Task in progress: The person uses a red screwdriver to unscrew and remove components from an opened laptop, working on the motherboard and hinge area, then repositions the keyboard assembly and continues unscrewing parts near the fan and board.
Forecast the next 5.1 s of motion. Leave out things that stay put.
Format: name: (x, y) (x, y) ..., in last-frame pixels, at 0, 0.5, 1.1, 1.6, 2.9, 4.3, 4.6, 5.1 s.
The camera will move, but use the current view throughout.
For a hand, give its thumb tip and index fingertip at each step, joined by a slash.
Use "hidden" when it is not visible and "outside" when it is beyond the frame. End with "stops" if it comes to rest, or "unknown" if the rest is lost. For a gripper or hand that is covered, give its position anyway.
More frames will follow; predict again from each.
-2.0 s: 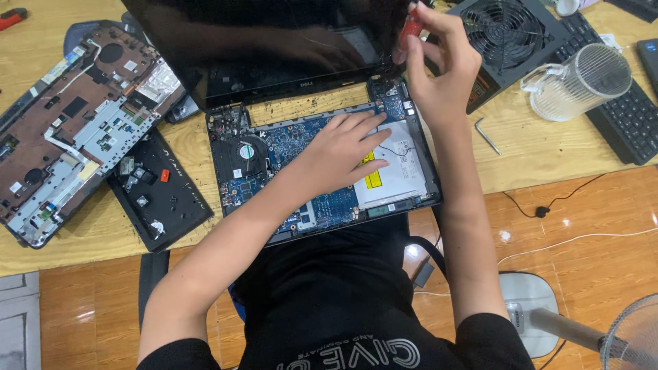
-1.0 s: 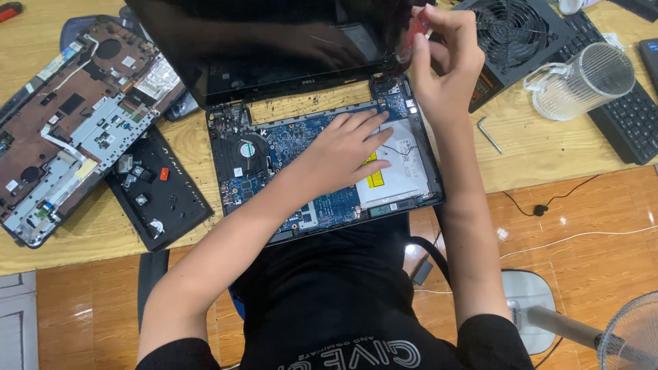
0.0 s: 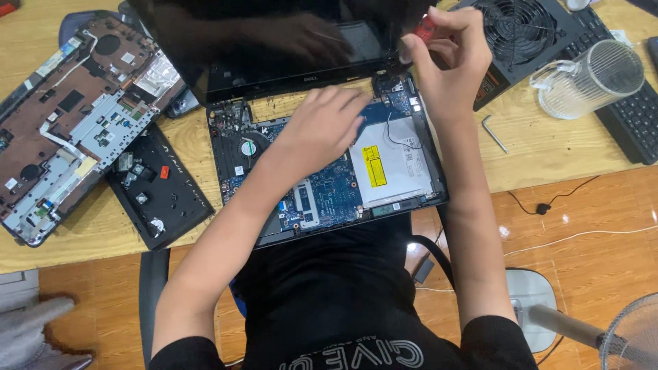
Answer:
left hand: (361, 121)/(367, 94) (332, 130)/(345, 119) (349, 131)/(352, 116) (358, 134)/(356, 124) (358, 133)/(357, 125) (345, 128)/(354, 116) (348, 131)/(355, 121) (358, 134)/(359, 129)
right hand: (408, 34)/(435, 15) (419, 27)/(430, 9) (414, 27)/(434, 21) (410, 29)/(416, 17) (407, 24)/(416, 17) (419, 29)/(429, 18) (415, 30)/(423, 23) (415, 29)/(421, 18)

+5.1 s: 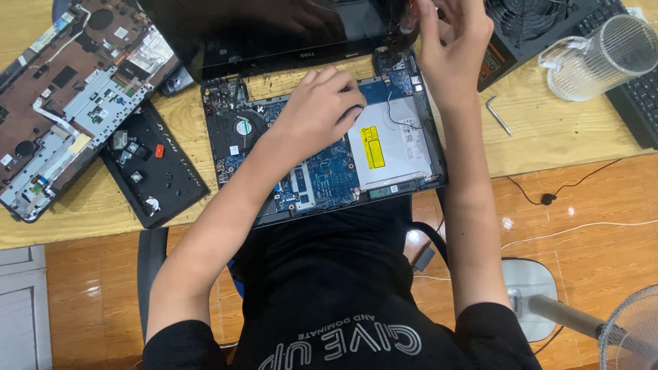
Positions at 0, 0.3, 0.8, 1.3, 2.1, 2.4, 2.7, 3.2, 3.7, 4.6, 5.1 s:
red screwdriver: (408, 21) (404, 21) (403, 19) (360, 55) (148, 162) (161, 140) (175, 137) (166, 131) (162, 123) (161, 127) (164, 137)
left hand: (359, 113)/(360, 108) (358, 109)/(358, 107) (360, 106)/(358, 104) (341, 109)/(338, 98) (159, 195)/(147, 191) (127, 199)/(118, 200) (139, 192)/(129, 192) (136, 189)/(119, 178) (133, 189)/(113, 189) (139, 182)/(120, 182) (134, 183)/(117, 182)
right hand: outside outside outside (366, 50)/(383, 19) (173, 165)/(154, 146) (180, 134)/(172, 119) (189, 128)/(184, 115) (183, 123)/(183, 113) (180, 119)/(175, 107) (178, 122)/(172, 111) (185, 129)/(173, 119)

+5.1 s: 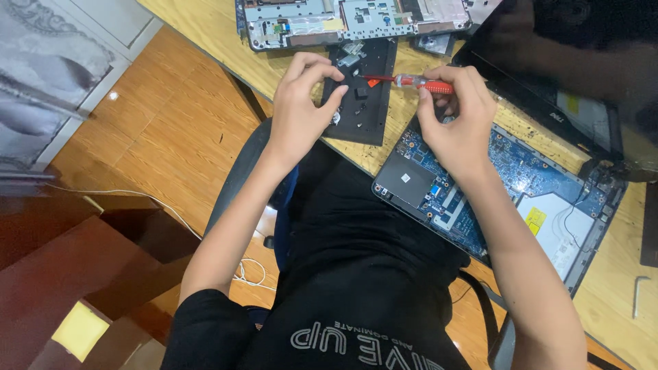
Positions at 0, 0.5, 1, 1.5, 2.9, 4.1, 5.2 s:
red screwdriver: (405, 81) (406, 84) (412, 78) (416, 84) outside hidden outside
laptop keyboard and palmrest assembly: (354, 10) (354, 10) (354, 10) (354, 10) outside (460, 156) (565, 195)
left hand: (344, 91)/(336, 80) (354, 93)/(353, 71) (342, 82)/(347, 60) (340, 92)/(344, 84) (294, 43)/(313, 30) (371, 122)/(368, 72) (470, 181)/(484, 176)
right hand: (424, 89)/(430, 76) (424, 92)/(432, 79) (433, 86)/(441, 79) (436, 85)/(444, 83) (382, 24)/outside (625, 226)/(657, 198) outside

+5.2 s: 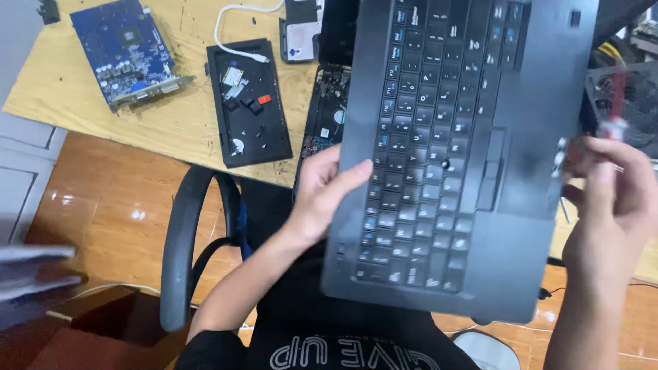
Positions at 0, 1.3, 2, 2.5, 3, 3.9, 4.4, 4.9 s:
red screwdriver: (615, 121) (506, 268) (484, 298) (428, 275) (417, 115) (406, 103) (401, 109) (401, 114)
laptop keyboard and palmrest assembly: (458, 144) (467, 213) (440, 232) (420, 231) (422, 238) (421, 231) stops
left hand: (366, 167)/(379, 156) (344, 130)/(349, 105) (340, 145)/(341, 132) (355, 191)/(353, 150) (359, 197)/(358, 153) (362, 191)/(370, 137) stops
right hand: (578, 163)/(580, 148) (496, 254)/(534, 265) (477, 274)/(489, 291) (434, 307)/(421, 274) (389, 160)/(393, 141) (380, 136)/(388, 128) (390, 143)/(382, 130) (396, 148)/(385, 133)

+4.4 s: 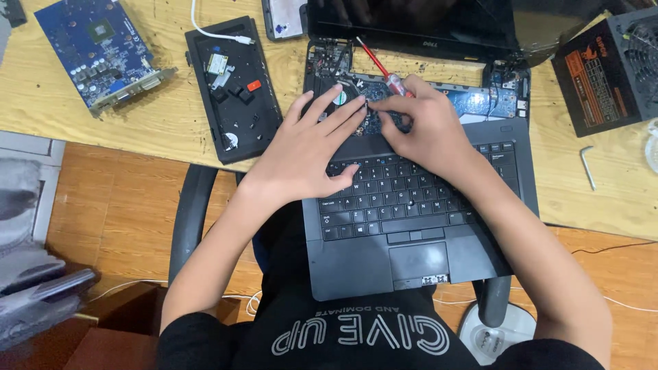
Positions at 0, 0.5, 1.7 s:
red screwdriver: (392, 81) (392, 87) (386, 93)
right hand: (382, 120)/(373, 106) (389, 125)/(376, 109) (390, 130)/(374, 111)

